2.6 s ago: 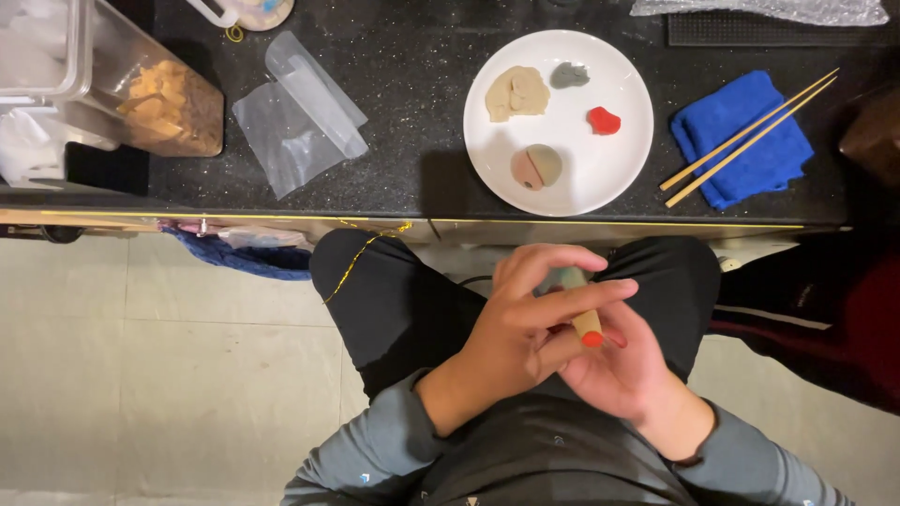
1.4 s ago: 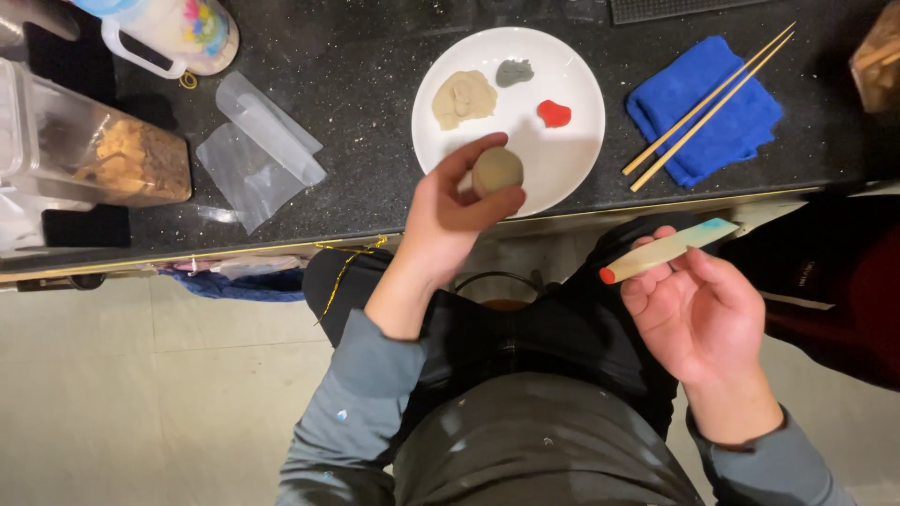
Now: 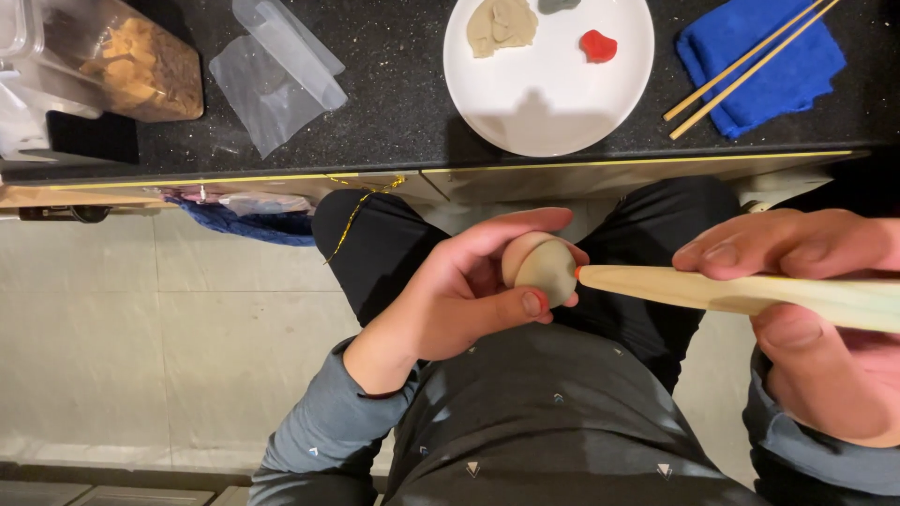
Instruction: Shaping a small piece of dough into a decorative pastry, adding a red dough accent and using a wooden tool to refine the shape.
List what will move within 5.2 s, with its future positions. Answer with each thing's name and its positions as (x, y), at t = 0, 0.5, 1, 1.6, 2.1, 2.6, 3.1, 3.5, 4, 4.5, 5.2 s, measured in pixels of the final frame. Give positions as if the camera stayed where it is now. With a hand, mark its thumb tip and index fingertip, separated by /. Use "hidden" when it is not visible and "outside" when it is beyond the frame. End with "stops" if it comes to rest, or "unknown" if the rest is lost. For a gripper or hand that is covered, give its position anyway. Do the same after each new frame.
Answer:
round two-tone dough pastry: (540, 268) (542, 270) (539, 267) (537, 269) (541, 267) (526, 256) (511, 241) (517, 249) (488, 205) (407, 205) (417, 192)
tapered wooden shaping tool: (759, 294) (756, 301) (747, 317) (742, 317) (741, 316) (787, 250) (741, 181) (724, 253) (731, 156) (509, 160) (535, 88)
small red dough accent: (577, 273) (573, 276) (567, 272) (563, 274) (555, 264) (548, 256) (536, 242) (546, 251) (496, 188) (411, 188) (422, 179)
left hand: (544, 306)/(563, 220) (551, 310)/(572, 224) (555, 313)/(566, 244) (553, 315)/(567, 221) (557, 310)/(577, 225) (519, 276)/(547, 215) (506, 248)/(528, 189) (522, 262)/(542, 207) (465, 195)/(492, 171) (379, 204)/(400, 175) (389, 203)/(409, 162)
right hand: (783, 309)/(804, 268) (770, 322)/(783, 278) (732, 335)/(751, 290) (719, 338)/(733, 292) (740, 346)/(747, 300) (806, 209)/(770, 239) (779, 174)/(747, 137) (757, 267)/(780, 218) (768, 137)/(734, 126) (517, 147)/(500, 142) (772, 91)/(737, 53)

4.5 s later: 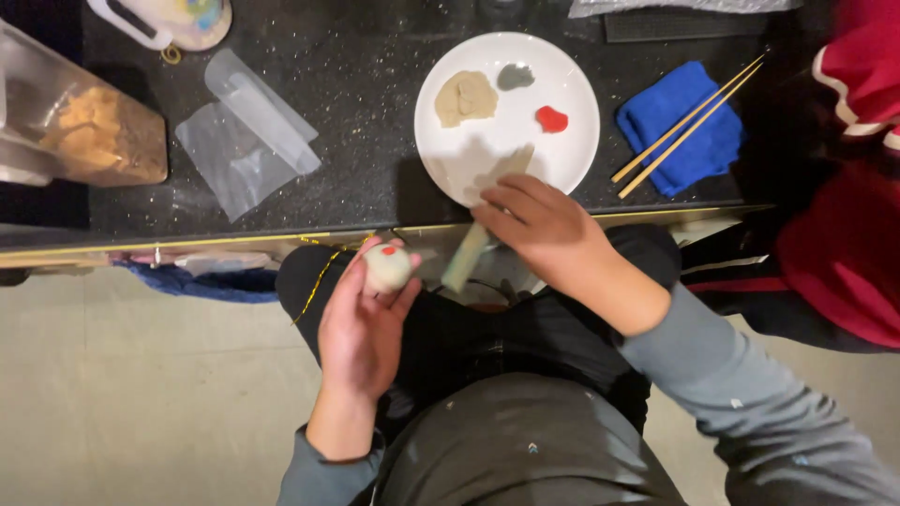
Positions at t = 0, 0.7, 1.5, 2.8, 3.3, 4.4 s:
round two-tone dough pastry: (387, 267) (400, 258) (510, 207) (573, 220) (545, 235) (538, 245)
tapered wooden shaping tool: (485, 225) (500, 165) stops
pair of wooden chopsticks: (688, 126) (684, 132) (811, 99) (863, 262) outside (752, 265)
small red dough accent: (390, 250) (404, 244) hidden (588, 207) (559, 218) (551, 245)
left hand: (359, 268)/(378, 238) (374, 269)/(390, 228) (469, 210)/(492, 173) (561, 216)/(573, 191) (524, 239)/(544, 199) (519, 253)/(535, 201)
right hand: (493, 214)/(476, 209) (696, 160)/(666, 128) (776, 85)/(772, 76) (758, 240)/(738, 256) (674, 312)/(645, 336) (784, 235)/(745, 236)

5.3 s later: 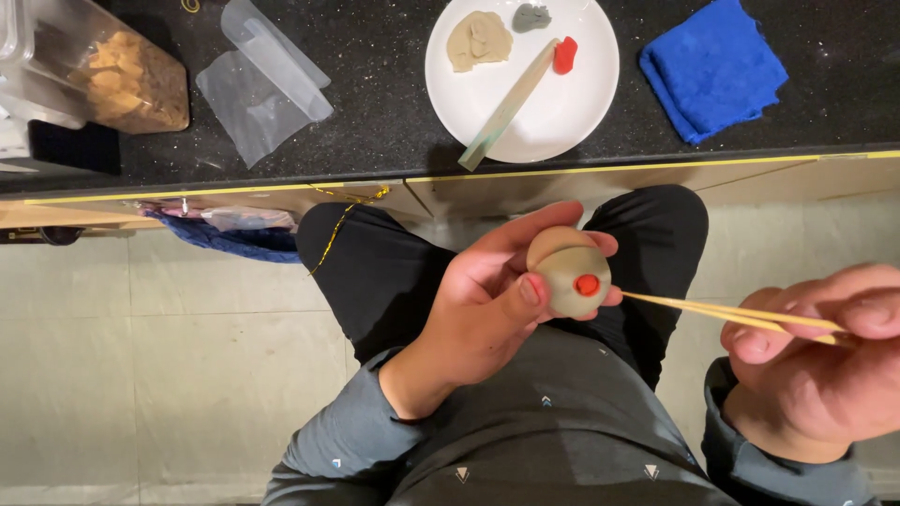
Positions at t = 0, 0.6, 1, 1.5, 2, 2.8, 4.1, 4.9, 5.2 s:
round two-tone dough pastry: (570, 271) (568, 276) (566, 277) (565, 279) (567, 279) (545, 257) (552, 281) stops
pair of wooden chopsticks: (738, 316) (736, 321) (734, 323) (731, 325) (732, 325) (718, 319) (726, 328) stops
small red dough accent: (586, 284) (587, 291) (587, 293) (585, 294) (588, 296) (571, 269) (576, 300) (577, 304) (578, 307)
left hand: (538, 287)/(576, 210) (535, 295)/(579, 215) (536, 296)/(577, 215) (535, 297)/(575, 217) (537, 299)/(575, 218) (533, 288)/(534, 215) (530, 318)/(548, 236) (532, 325)/(549, 240) (532, 328)/(550, 242)
right hand: (733, 315)/(845, 309) (730, 331)/(838, 318) (735, 332)/(839, 319) (743, 332)/(834, 320) (773, 329)/(839, 322) (809, 283)/(823, 328) (880, 318)/(835, 339) (876, 327)/(829, 319) (868, 321)/(833, 319)

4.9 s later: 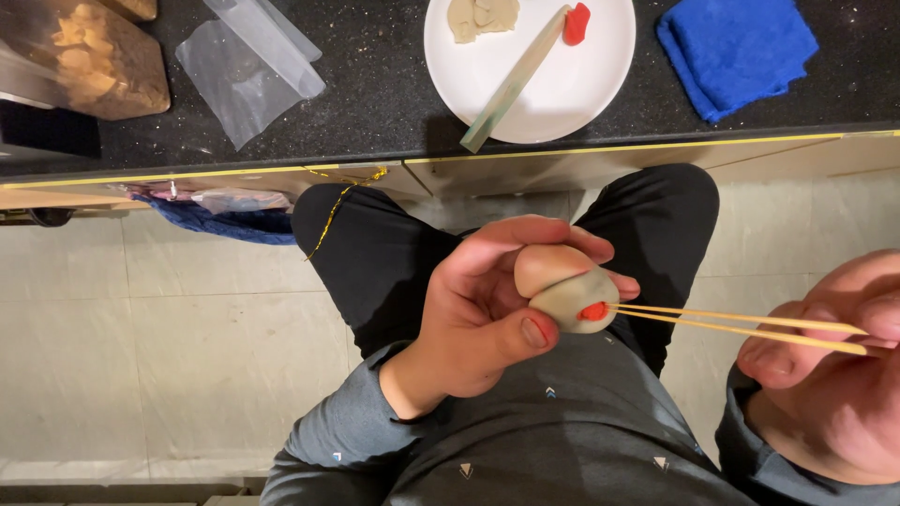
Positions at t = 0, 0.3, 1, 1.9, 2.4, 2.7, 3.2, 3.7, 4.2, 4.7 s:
small red dough accent: (593, 311) (595, 315) (597, 326) (600, 328) (601, 328) (601, 330) (602, 329) (603, 330) (601, 320) (599, 312)
left hand: (543, 334)/(562, 238) (544, 337)/(563, 240) (544, 346)/(567, 253) (549, 348)/(571, 253) (549, 349)/(572, 253) (550, 349)/(573, 254) (550, 350)/(573, 254) (550, 349)/(572, 257) (549, 340)/(570, 251) (550, 328)/(568, 240)
right hand: outside/(860, 319) outside/(865, 319) (898, 324)/(862, 319) (858, 330)/(877, 360) (882, 345)/(861, 333) (851, 351)/(868, 327) (863, 357)/(868, 326) (854, 360)/(863, 332) (891, 355)/(860, 336) (881, 363)/(852, 339)

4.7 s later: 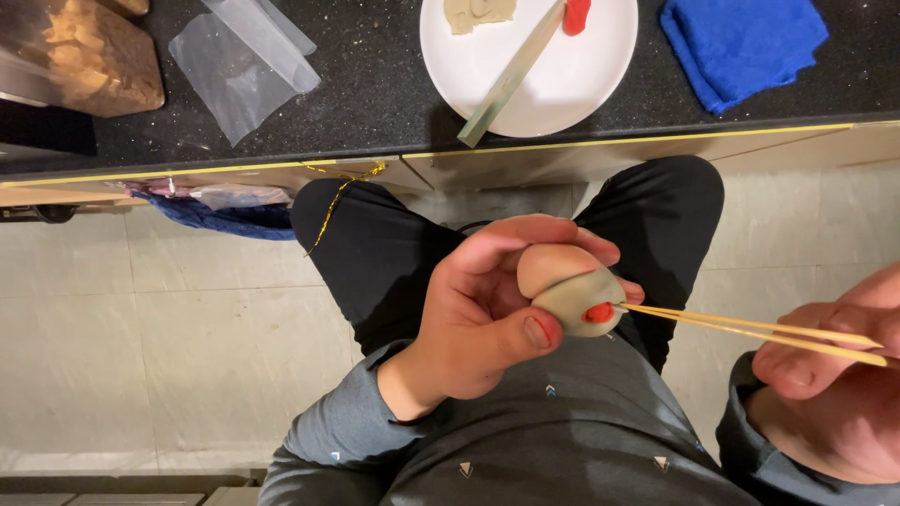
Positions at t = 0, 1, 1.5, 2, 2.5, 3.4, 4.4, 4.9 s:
round two-tone dough pastry: (571, 290) (582, 218) (578, 218) (577, 251) (583, 272) (587, 283) (586, 284) (565, 272)
pair of wooden chopsticks: (757, 330) (857, 142) (835, 146) (846, 220) (754, 343) (740, 348) (737, 344) (761, 333)
small red dough accent: (599, 312) (605, 220) (604, 222) (594, 272) (598, 293) (605, 304) (604, 305) (581, 290)
left hand: (548, 329)/(568, 237) (558, 218)/(579, 182) (550, 209)/(582, 185) (550, 235)/(579, 184) (549, 248)/(618, 249) (555, 259)/(620, 261) (553, 261)/(617, 259) (533, 250)/(592, 237)
right hand: (892, 362)/(863, 337) (874, 110)/(848, 115) (834, 97)/(801, 105) outside outside/(890, 405) outside/(878, 406) outside/(879, 395) outside/(891, 371)

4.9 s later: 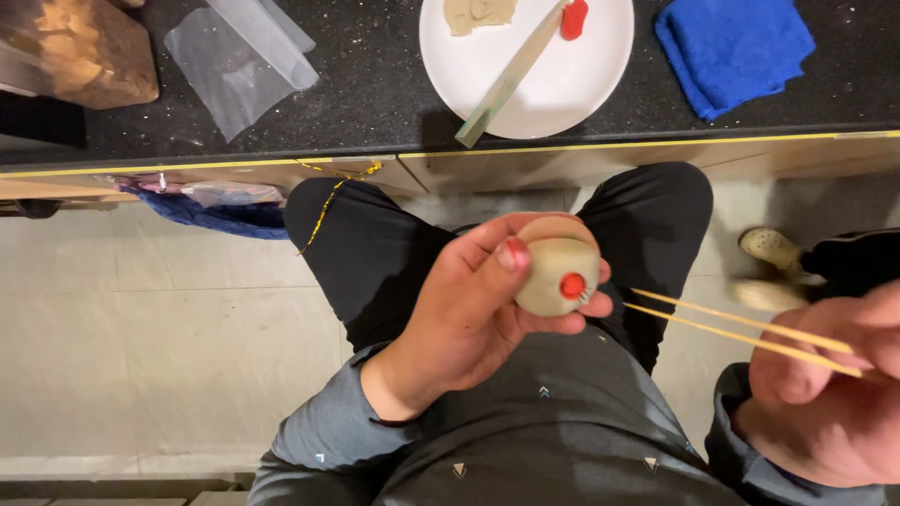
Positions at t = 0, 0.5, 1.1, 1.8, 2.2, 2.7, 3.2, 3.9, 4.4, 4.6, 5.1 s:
pair of wooden chopsticks: (745, 330) (721, 312) (723, 313) (711, 309) (713, 309) (715, 311) stops
small red dough accent: (572, 285) (566, 281) (577, 288) (579, 293) (580, 297) (581, 301) (583, 305) stops
left hand: (526, 245)/(583, 234) (509, 258)/(557, 218) (517, 276)/(559, 220) (521, 287)/(558, 224) (522, 289)/(558, 228) (526, 291)/(562, 232) (526, 294)/(567, 235) stops
right hand: (896, 363)/(868, 366) (882, 311)/(848, 317) (879, 303)/(849, 315) (893, 312)/(830, 307) (890, 304)/(832, 303) (887, 299)/(830, 302) (877, 293)/(833, 303) (851, 291)/(833, 305) (857, 291)/(829, 310) (855, 288)/(827, 312) (833, 293)/(824, 316)

